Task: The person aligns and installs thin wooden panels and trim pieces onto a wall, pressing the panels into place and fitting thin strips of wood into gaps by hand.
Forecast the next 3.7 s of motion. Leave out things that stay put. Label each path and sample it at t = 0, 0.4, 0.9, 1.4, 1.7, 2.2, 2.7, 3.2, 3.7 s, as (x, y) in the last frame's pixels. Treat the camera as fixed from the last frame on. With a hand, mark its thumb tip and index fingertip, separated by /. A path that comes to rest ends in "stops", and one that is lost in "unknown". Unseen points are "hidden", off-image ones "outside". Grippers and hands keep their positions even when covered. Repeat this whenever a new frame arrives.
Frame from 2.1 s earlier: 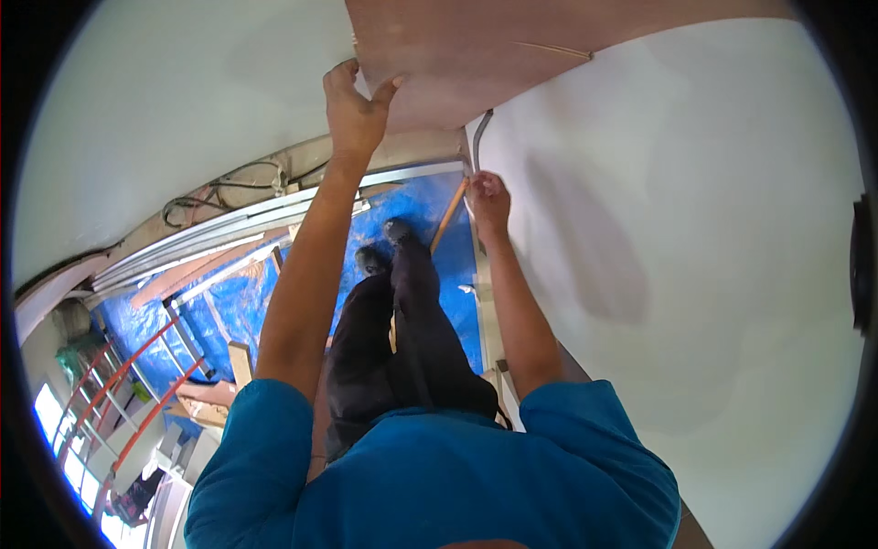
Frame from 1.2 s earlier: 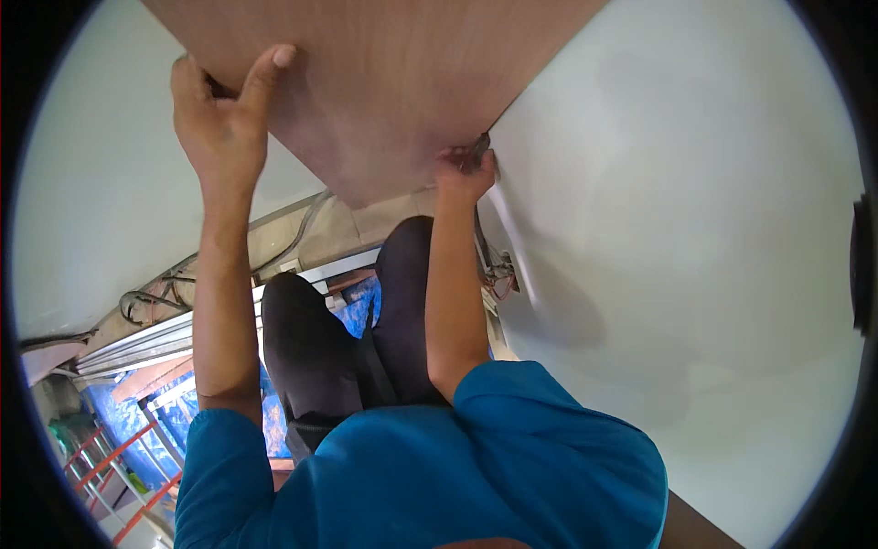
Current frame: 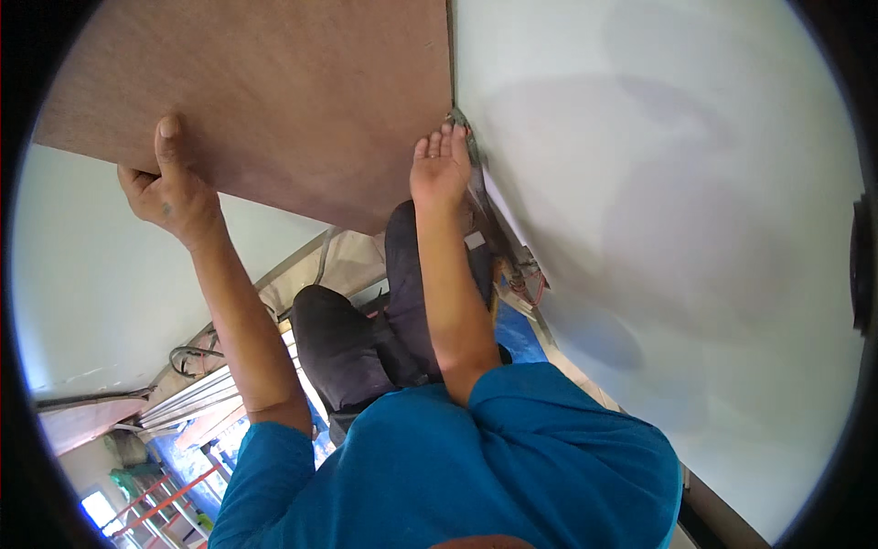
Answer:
wide brown plywood panel: (322, 110) (315, 92) (258, 49) (215, 60) (179, 89) (183, 82) (218, 43) (184, 34) (141, 84)
grey electrical conduit with socket: (487, 206) (469, 186) stops
left hand: (168, 120)/(154, 132) (180, 88)/(166, 105) (184, 109)/(140, 123) (192, 98)/(139, 118) unknown
right hand: (462, 135)/(456, 130) (445, 114)/(445, 116) (441, 119)/(439, 125) unknown

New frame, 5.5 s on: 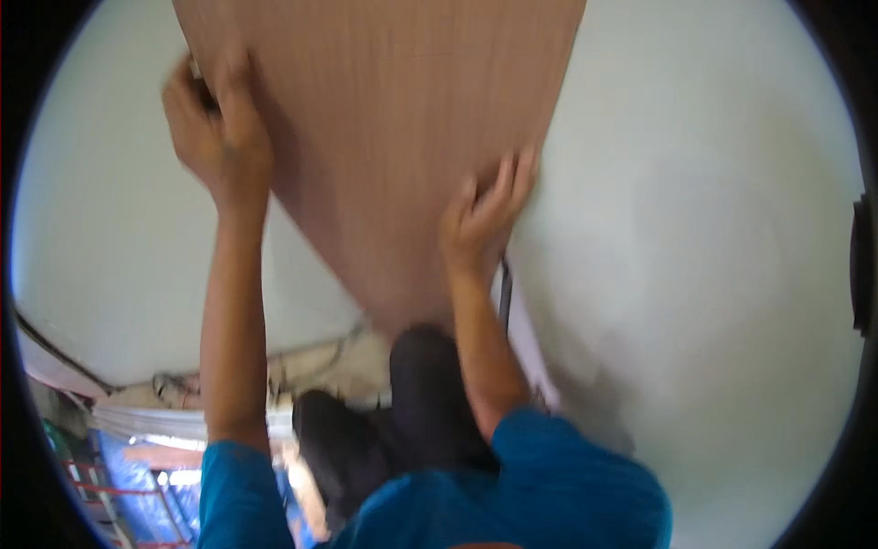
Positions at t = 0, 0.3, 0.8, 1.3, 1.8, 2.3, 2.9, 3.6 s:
wide brown plywood panel: (384, 158) (381, 212) (380, 241) (400, 210) (411, 166) (402, 174) (393, 190) (373, 193)
right hand: (471, 177)/(510, 154) (420, 307)/(424, 293) (478, 291)/(461, 290) (485, 294)/(471, 293) (493, 188)/(505, 157) (507, 115)/(536, 82) (520, 123)/(540, 94) (509, 125)/(530, 95)

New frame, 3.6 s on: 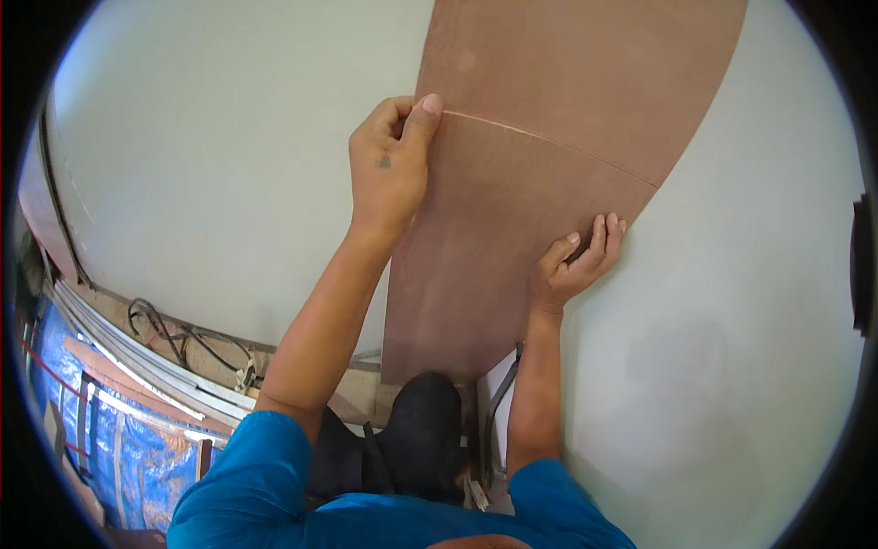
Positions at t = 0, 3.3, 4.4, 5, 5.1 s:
wide brown plywood panel: (473, 247) (472, 295) (501, 246) (489, 268) (479, 278)
left hand: (434, 103)/(435, 114) (360, 373)/(360, 371) (361, 350)/(366, 350) (405, 349)/(390, 343) (407, 353)/(393, 342)
right hand: (578, 237)/(600, 220) (595, 216)/(608, 195) (581, 228)/(599, 203) (588, 225)/(605, 203) (594, 226)/(610, 206)

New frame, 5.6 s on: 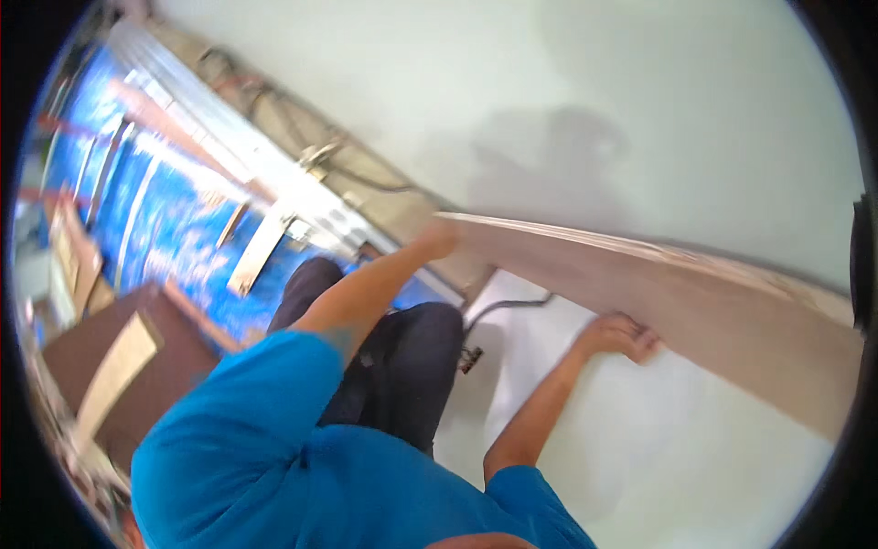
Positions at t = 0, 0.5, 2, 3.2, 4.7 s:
wide brown plywood panel: (617, 279) (688, 297) (672, 245) hidden hidden
left hand: (452, 245)/(448, 234) (376, 322)/(370, 321) (192, 399)/(198, 381) (345, 506)/(350, 506) (347, 510)/(350, 505)
right hand: (640, 320)/(657, 330) (676, 349)/(651, 322) (680, 327)/(665, 304) (328, 230)/(335, 227) (292, 184)/(302, 181)

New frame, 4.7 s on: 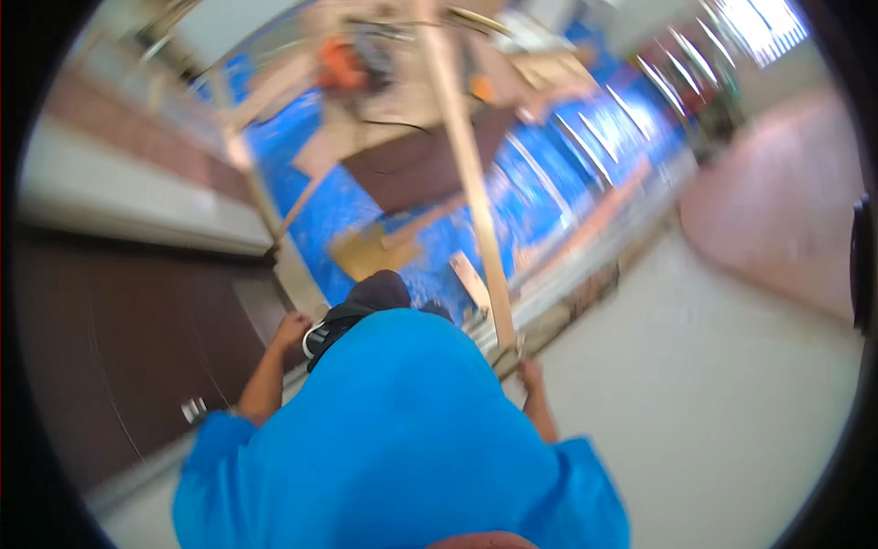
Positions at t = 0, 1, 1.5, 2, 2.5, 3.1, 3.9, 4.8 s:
long narrow plywood strip: hidden (521, 281) (521, 281) (521, 281) (521, 281) (521, 281) (507, 293) (498, 307)
short plywood offcut with black lettering: (471, 281) (471, 281) (471, 281) (471, 281) (471, 281) (471, 281) (471, 281) (487, 289)
left hand: (309, 322)/(310, 324) (391, 221)/(388, 221) (402, 287)/(406, 273) (391, 302)/(402, 281) (394, 300)/(406, 282) (394, 292)/(408, 275) (403, 293)/(416, 276) (385, 305)/(398, 287)
right hand: (514, 362)/(513, 365) (443, 389)/(440, 391) (432, 353)/(431, 357) (453, 339)/(473, 358) (441, 339)/(444, 343) (457, 312)/(464, 311) (426, 362)/(431, 369) (426, 366)/(414, 363)

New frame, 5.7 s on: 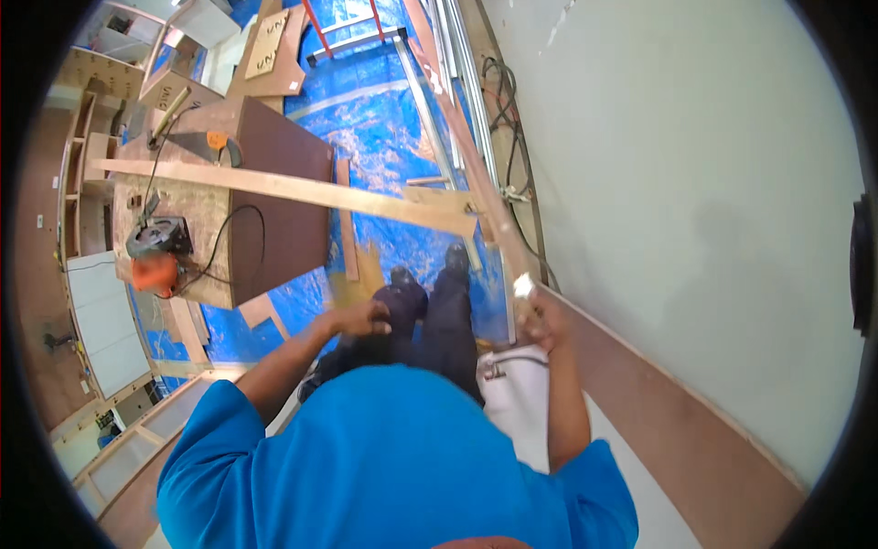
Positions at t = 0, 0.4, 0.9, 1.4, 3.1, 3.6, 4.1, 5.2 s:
long narrow plywood strip: (466, 151) (488, 134) (586, 217) (678, 372) (692, 413) (694, 411) (700, 406) (738, 428)
left hand: (387, 333)/(388, 316) (401, 309)/(404, 299) (531, 146)/(536, 166) (633, 302)/(627, 319) (707, 434)/(719, 422) (716, 429)/(727, 419) (714, 423)/(725, 408) (720, 407)/(732, 396)
right hand: (531, 299)/(516, 305) (576, 252)/(579, 241) (636, 327)/(656, 290) (682, 543)/(695, 537) unknown

